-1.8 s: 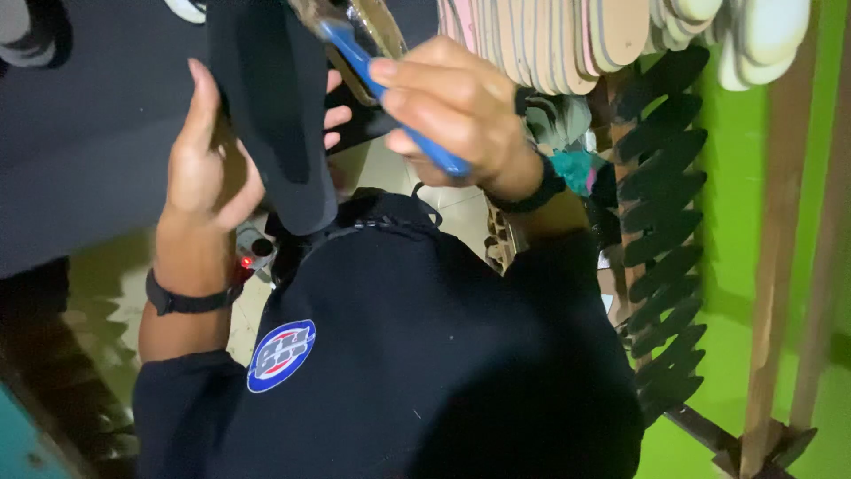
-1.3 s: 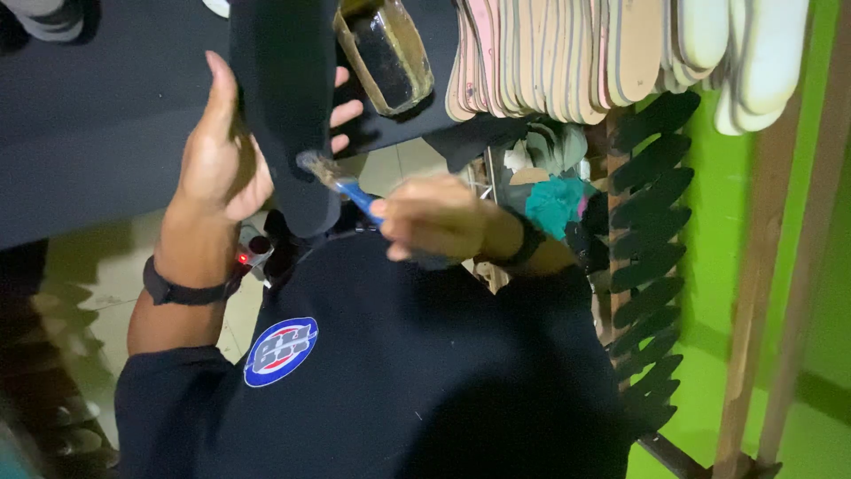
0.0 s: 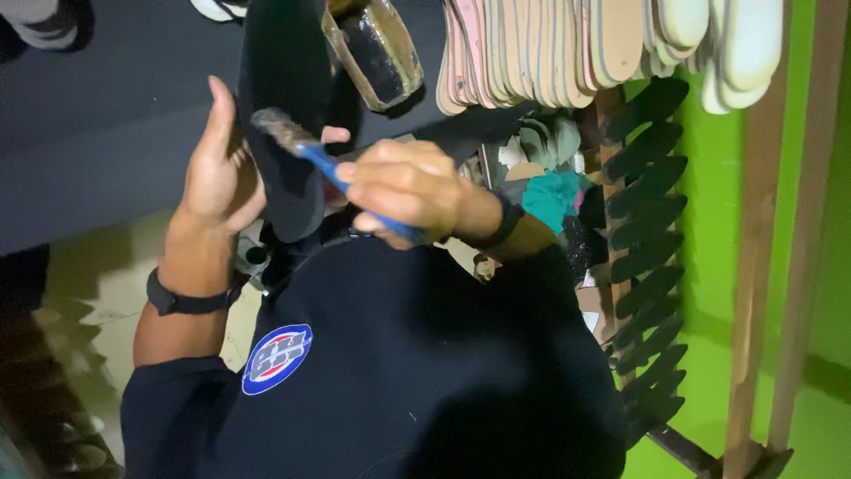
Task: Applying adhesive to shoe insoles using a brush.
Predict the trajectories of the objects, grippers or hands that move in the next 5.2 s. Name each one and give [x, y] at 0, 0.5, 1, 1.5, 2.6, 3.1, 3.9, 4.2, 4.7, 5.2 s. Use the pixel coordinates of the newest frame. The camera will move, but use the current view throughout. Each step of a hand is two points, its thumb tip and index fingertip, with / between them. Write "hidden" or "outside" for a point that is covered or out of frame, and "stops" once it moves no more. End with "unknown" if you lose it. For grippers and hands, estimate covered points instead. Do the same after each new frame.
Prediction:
black insole: [286, 96] [282, 110] [305, 119] [300, 109] [111, 110] outside outside outside outside outside
blue-handled glue brush: [332, 170] [314, 175] [388, 82] [380, 92] [217, 227] outside outside [20, 297] [80, 328] [4, 324]
left hand: [208, 84]/[316, 103] [213, 94]/[292, 101] [230, 90]/[303, 74] [237, 86]/[320, 73] outside/[96, 15] outside outside outside outside outside
right hand: [355, 220]/[368, 188] [321, 233]/[339, 212] [385, 125]/[400, 91] [398, 154]/[409, 116] [271, 267]/[254, 266] [48, 280]/[65, 209] [3, 356]/outside [71, 379]/[66, 332] [111, 380]/[97, 348] [30, 386]/[36, 358]

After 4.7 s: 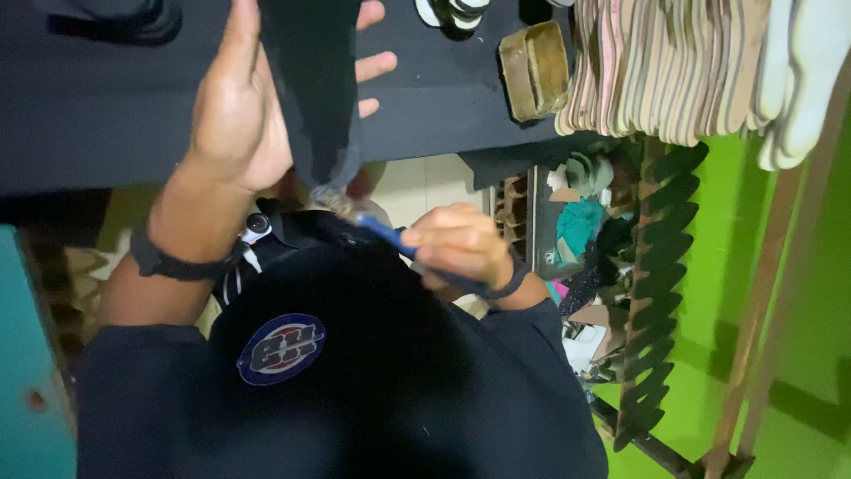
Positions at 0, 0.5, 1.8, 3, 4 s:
black insole: [312, 60] [300, 66] [288, 54] [453, 73] [629, 237]
blue-handled glue brush: [396, 241] [345, 229] [405, 217] [568, 106] hidden
left hand: [230, 10]/outside [213, 23]/[330, 26] [190, 17]/[309, 0] [454, 74]/[471, 77] [657, 239]/[639, 246]
right hand: [406, 284]/[415, 256] [352, 279]/[363, 258] [422, 257]/[428, 238] [555, 140]/[576, 117] [587, 324]/[613, 311]

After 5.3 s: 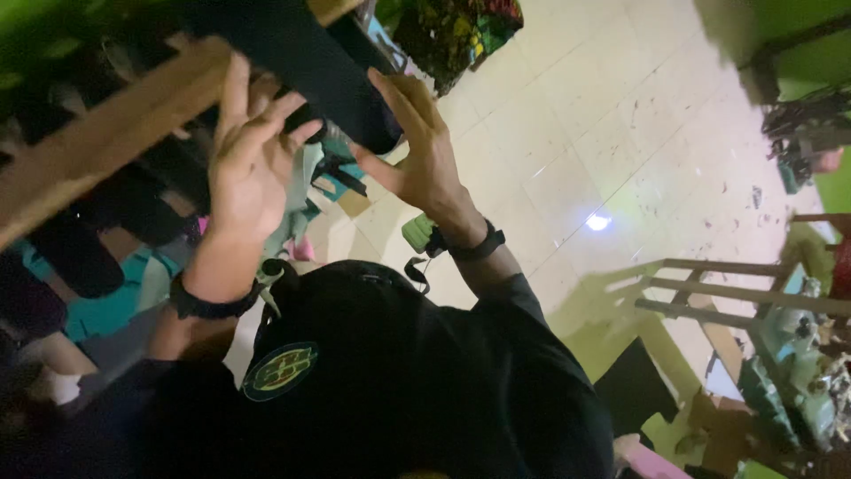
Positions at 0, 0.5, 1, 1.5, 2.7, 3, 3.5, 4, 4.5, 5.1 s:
black insole: [299, 56] outside outside outside stops
left hand: [264, 128]/[239, 52] [283, 106]/[280, 29] [280, 117]/[301, 99] [344, 55]/[349, 44] [265, 194]/[267, 189] [188, 419]/[187, 410] outside outside outside outside
right hand: [356, 150]/[373, 75] [312, 20]/outside [338, 19]/outside outside [439, 45]/[435, 29] [335, 162]/[324, 151] outside outside outside outside

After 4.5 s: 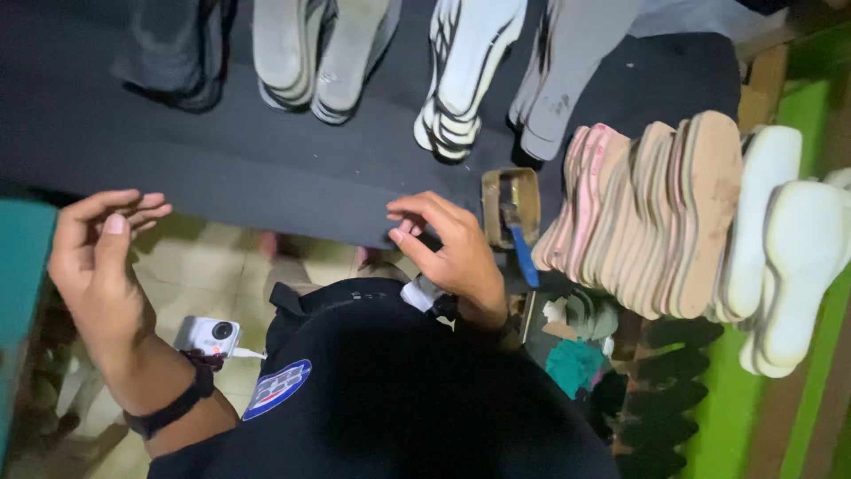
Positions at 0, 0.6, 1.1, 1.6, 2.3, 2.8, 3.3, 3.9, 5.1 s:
blue-handled glue brush: [519, 242] [519, 242] [519, 242] [519, 242] [519, 242] [519, 242] [521, 237] [566, 261] [458, 277]
black insole: [166, 33] [166, 33] outside outside [291, 100] [465, 184] [453, 197] [479, 207] [438, 221]
left hand: [116, 213]/[127, 194] outside outside outside [257, 104]/[338, 103] [442, 158]/[482, 186] [427, 162]/[477, 187] [460, 175]/[504, 199] [404, 184]/[471, 199]
right hand: [394, 235]/[390, 209] [204, 49]/[217, 35] [146, 38]/[215, 7] [185, 58]/[223, 28] [356, 254]/[373, 195] [537, 287]/[565, 270] [510, 256]/[521, 242] [592, 297]/[600, 285] [454, 316]/[469, 302]

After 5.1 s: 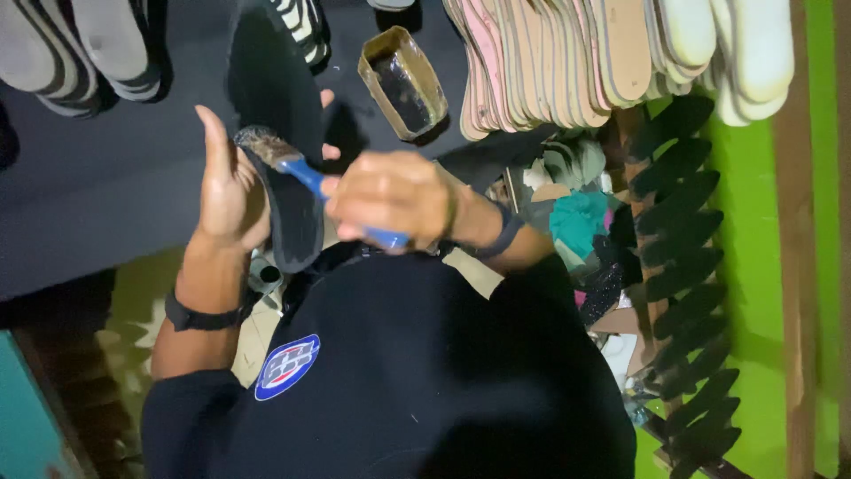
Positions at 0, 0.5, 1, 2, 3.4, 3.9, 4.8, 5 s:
blue-handled glue brush: [319, 184] [303, 148] [311, 110] [348, 140] [337, 204] [339, 135] [351, 231] [366, 191]
black insole: [279, 133] [283, 132] [284, 139] [286, 135] [276, 125] [279, 122] [257, 157] [252, 163]
left hand: [194, 106]/[305, 86] [220, 118]/[308, 96] [227, 124]/[310, 122] [216, 121]/[321, 130] [219, 102]/[301, 86] [219, 98]/[304, 90] [193, 129]/[258, 89] [181, 141]/[259, 114]
right hand: [332, 229]/[333, 204] [309, 208]/[315, 182] [319, 173]/[326, 146] [351, 191]/[357, 164] [342, 238]/[343, 216] [342, 191]/[350, 169] [373, 270]/[359, 249] [391, 238]/[388, 214]

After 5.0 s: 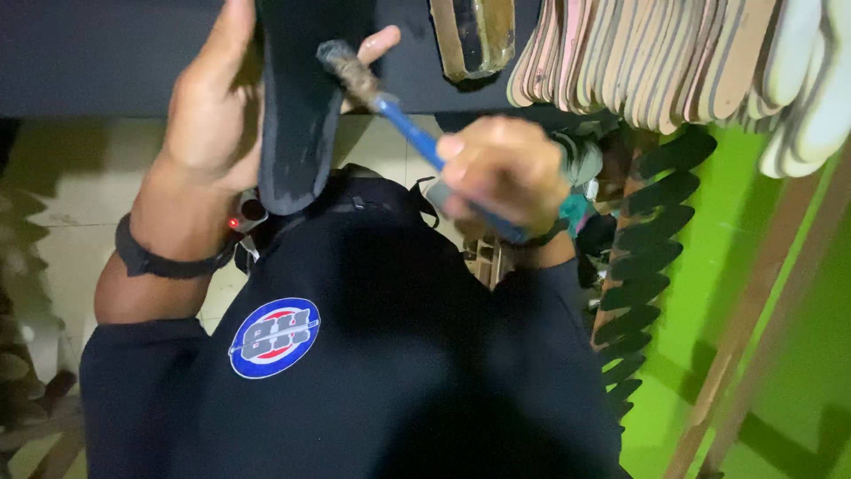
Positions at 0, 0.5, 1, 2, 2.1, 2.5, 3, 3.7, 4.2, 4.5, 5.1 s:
blue-handled glue brush: [415, 137] [373, 224] [352, 138] [343, 170] [368, 159] [296, 182] [219, 169] [238, 184] [269, 221] [267, 187] [417, 188]
black insole: [306, 60] [292, 47] [312, 50] [255, 86] [267, 91] [230, 78] [129, 114] [142, 51] [186, 54] [232, 45] [346, 44]
left hand: outside outside outside [196, 19]/[284, 56] [189, 17]/[283, 57] [119, 16]/[229, 22] [5, 49]/[159, 64] [38, 29]/[183, 44] [82, 3]/outside outside outside
right hand: [438, 201]/[446, 173] [391, 266]/[392, 243] [358, 215]/[369, 189] [380, 240]/[377, 201] [402, 232]/[409, 202] [318, 273]/[315, 247] [254, 255]/[294, 193] [270, 258]/[296, 218] [310, 258]/[320, 229] [264, 271]/[283, 249] [427, 245]/[446, 219]

